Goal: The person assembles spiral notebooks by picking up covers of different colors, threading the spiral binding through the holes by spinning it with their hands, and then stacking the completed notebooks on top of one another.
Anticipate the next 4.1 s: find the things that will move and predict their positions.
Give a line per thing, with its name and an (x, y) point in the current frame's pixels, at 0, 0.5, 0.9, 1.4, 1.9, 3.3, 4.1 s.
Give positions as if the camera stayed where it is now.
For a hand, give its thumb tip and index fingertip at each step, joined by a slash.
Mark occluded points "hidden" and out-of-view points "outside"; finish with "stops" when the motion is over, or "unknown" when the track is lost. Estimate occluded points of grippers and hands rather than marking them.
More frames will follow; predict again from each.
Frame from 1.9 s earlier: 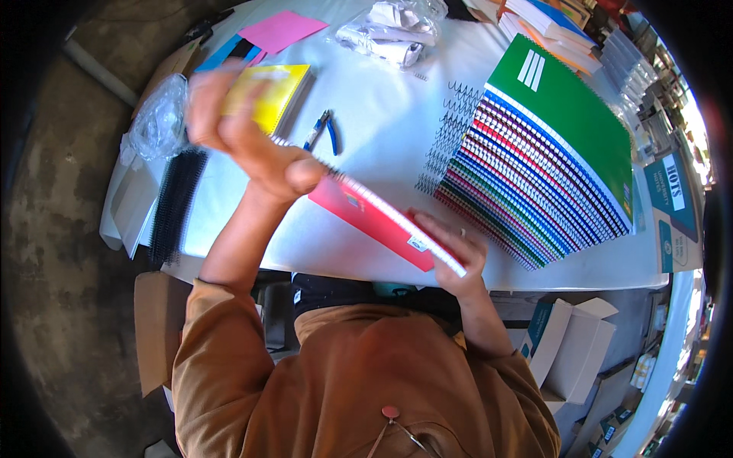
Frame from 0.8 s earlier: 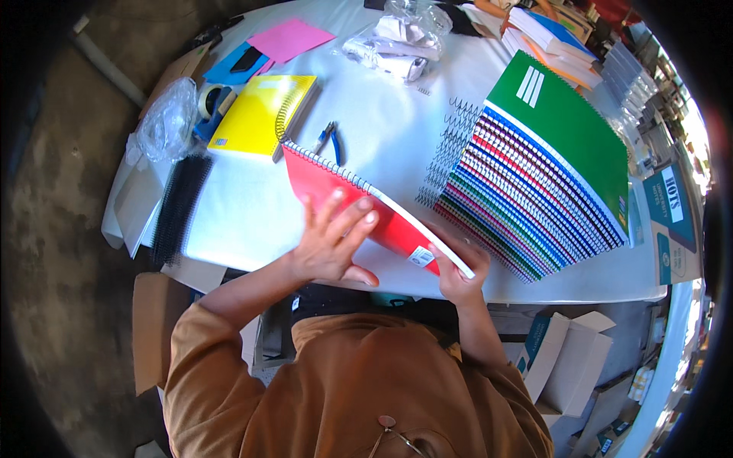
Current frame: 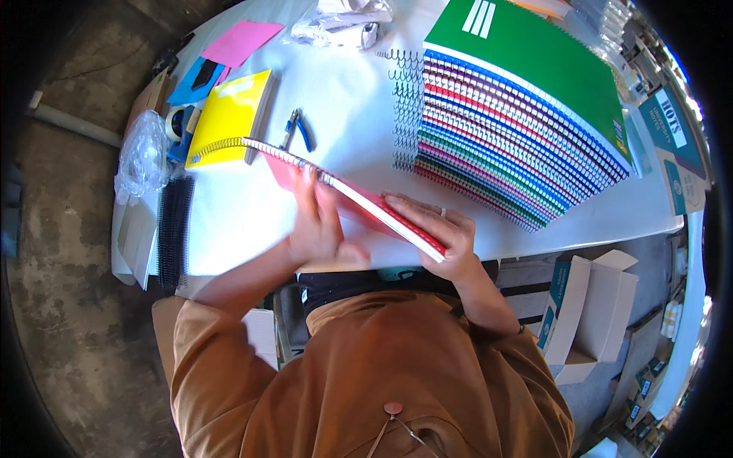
red notebook: (349, 203) (333, 215) (331, 211) (342, 196) (352, 198) (345, 213) (328, 185)
black spiral coil: (266, 149) (299, 200) (295, 223) (291, 148) (251, 141) (261, 172) (317, 190)
left hand: (355, 231)/(302, 157) (323, 252)/(285, 170) (320, 128)/(321, 80) (307, 67)/(291, 93) (348, 152)/(310, 128) (356, 270)/(342, 178) (373, 253)/(337, 168)
right hand: (395, 235)/(389, 202) (385, 244)/(376, 212) (367, 257)/(352, 230) (398, 198)/(391, 178) (402, 195)/(392, 175) (374, 236)/(362, 209) (366, 230)/(360, 195)

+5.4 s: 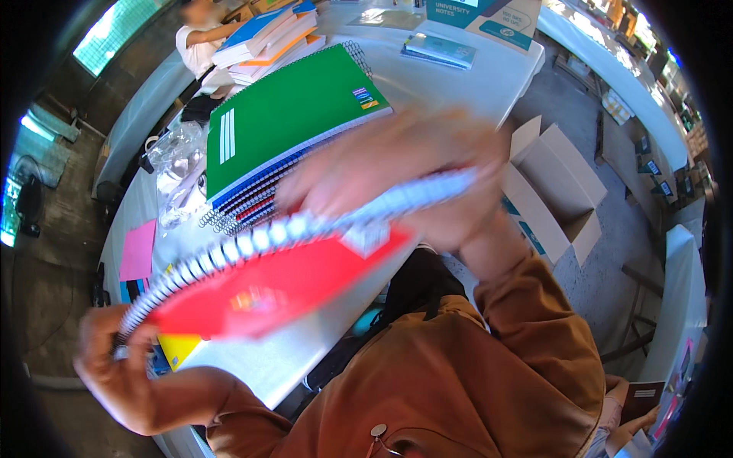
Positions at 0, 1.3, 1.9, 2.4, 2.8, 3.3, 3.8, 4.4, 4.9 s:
red notebook: (281, 281) (283, 117) stops
black spiral coil: (252, 243) (291, 159) (291, 147) stops
yellow notebook: (178, 349) (178, 349) (178, 349) (139, 366) (139, 368) (240, 375) (255, 328) (248, 303) (303, 284)
left hand: (148, 320)/(122, 296) (185, 187)/(204, 209) (200, 353)/(181, 336) (199, 346)/(194, 340) (195, 346)/(193, 342) (177, 432)/(172, 419) (250, 356)/(244, 355) (258, 345)/(253, 337) (256, 340)/(248, 337)
right hand: (327, 210)/(298, 195) (378, 92)/(377, 89) (365, 271)/(359, 238) (349, 279)/(337, 262) (350, 280)/(339, 268) (268, 306)/(260, 274) (295, 304)/(286, 291) (305, 295)/(298, 275) (295, 300)/(285, 279)

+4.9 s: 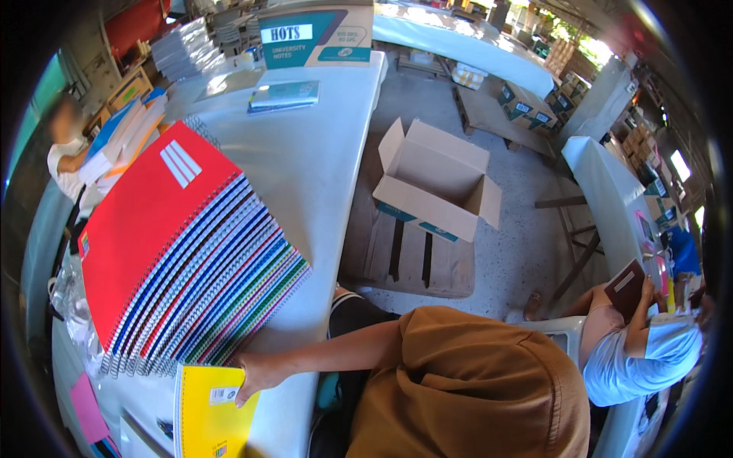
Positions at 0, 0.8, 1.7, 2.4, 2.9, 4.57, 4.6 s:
yellow notebook: (214, 418) (208, 422) (221, 445) (232, 415) (230, 392) (238, 405) (239, 403)
left hand: outside (228, 446)/(216, 442) outside outside outside outside outside
right hand: (243, 411)/(222, 393) (236, 411)/(211, 392) (232, 417)/(217, 414) (242, 375)/(228, 373) (244, 348)/(224, 340) (260, 363)/(237, 352) (260, 363)/(237, 353)

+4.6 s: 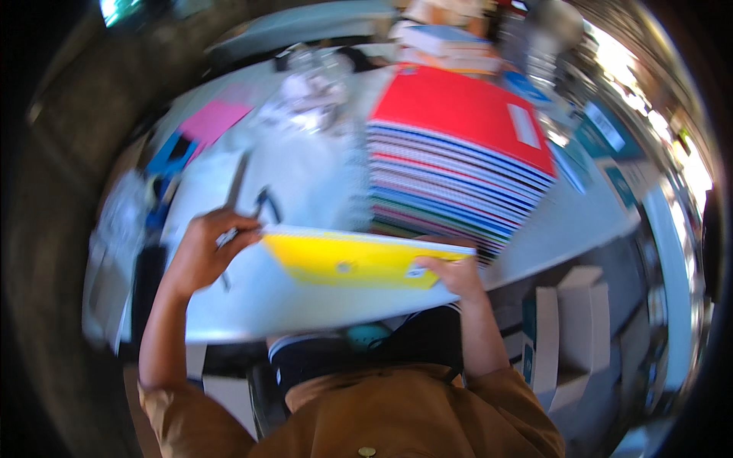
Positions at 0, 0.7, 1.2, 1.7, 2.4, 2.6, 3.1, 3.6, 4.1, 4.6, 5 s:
yellow notebook: (355, 259) (343, 261) (339, 272) (335, 273) (347, 276) (353, 280) (352, 287) (328, 300) (327, 294) (346, 272) (344, 281)
black spiral coil: (225, 240) (232, 231) (236, 246) (232, 249) (245, 243) (228, 243) (225, 242) (226, 260) (199, 251) (220, 244) (227, 229)
left hand: (254, 246)/(249, 231) (242, 242)/(238, 215) (240, 266)/(241, 240) (236, 260)/(237, 239) (244, 236)/(217, 209) (250, 260)/(234, 234) (249, 269)/(219, 240) (240, 273)/(188, 249) (259, 309)/(186, 291) (290, 212)/(273, 230) (324, 247)/(283, 194)
right hand: (414, 263)/(411, 240) (389, 264)/(378, 244) (406, 284)/(384, 261) (404, 287)/(379, 260) (400, 287)/(377, 263) (382, 293)/(366, 272) (367, 303)/(357, 280) (364, 312)/(353, 292) (371, 310)/(360, 291) (393, 273)/(384, 243) (395, 281)/(382, 259)

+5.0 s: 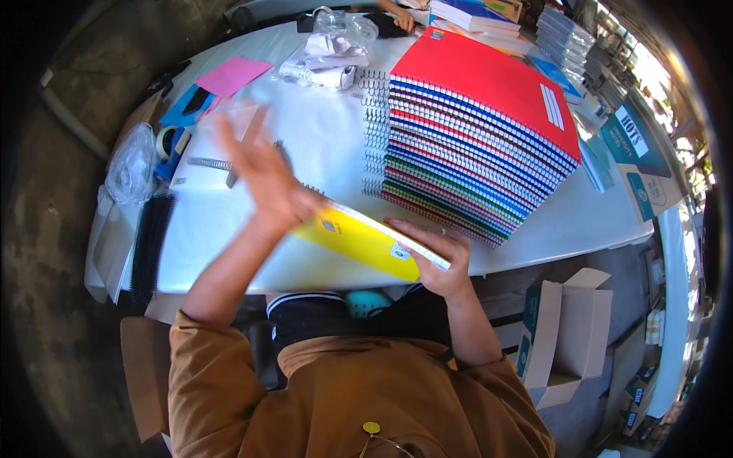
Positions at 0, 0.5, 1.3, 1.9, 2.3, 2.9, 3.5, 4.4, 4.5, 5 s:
yellow notebook: (355, 238) (348, 240) (316, 216) (317, 209) (358, 225) (383, 253) (396, 287) (461, 77) (415, 57) (536, 20)
black spiral coil: (238, 169) (264, 194) (298, 202) (317, 196) (334, 191) (423, 216) (488, 167) (608, 72) (551, 26) hidden
left hand: (339, 199)/(303, 139) (336, 265)/(274, 191) (371, 306)/(339, 240) (390, 319)/(380, 247) (404, 280)/(390, 193) (427, 228)/(438, 211) (419, 237)/(421, 232) (317, 131)/(315, 108) (312, 126)/(309, 107) (478, 35)/(483, 1)
right hand: (407, 247)/(398, 221) (391, 268)/(376, 239) (376, 266)/(357, 236) (369, 243)/(365, 212) (377, 232)/(373, 205) (400, 220)/(405, 197) (380, 241)/(392, 212) (622, 257)/(634, 191) (593, 194)/(622, 153) (563, 133)/(582, 123)

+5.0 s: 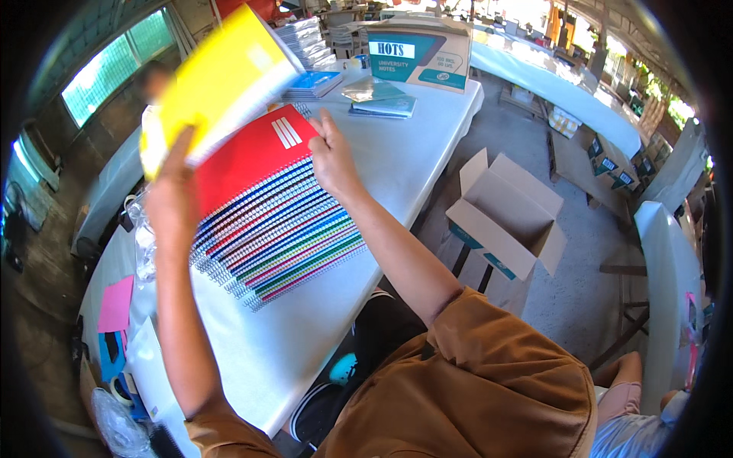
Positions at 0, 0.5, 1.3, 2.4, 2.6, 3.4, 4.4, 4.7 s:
yellow notebook: (218, 92) (249, 153) (247, 155) (219, 175) stops
white notebook: (147, 366) (147, 366) hidden (151, 371) (151, 371) (228, 400) (250, 346) (260, 329)
left hand: (186, 162)/(170, 135) (165, 209)/(168, 216) (158, 228)/(174, 243) (176, 397)/(169, 389) (172, 395)/(169, 393) outside/(167, 447) (248, 386)/(237, 376) (232, 411)/(222, 406)
right hand: (307, 136)/(316, 109) (311, 123)/(308, 120) (311, 134)/(312, 129) (303, 332)/(292, 326) (302, 332)/(292, 327) (263, 342)/(245, 304) (269, 314)/(260, 301) (286, 288)/(276, 277)

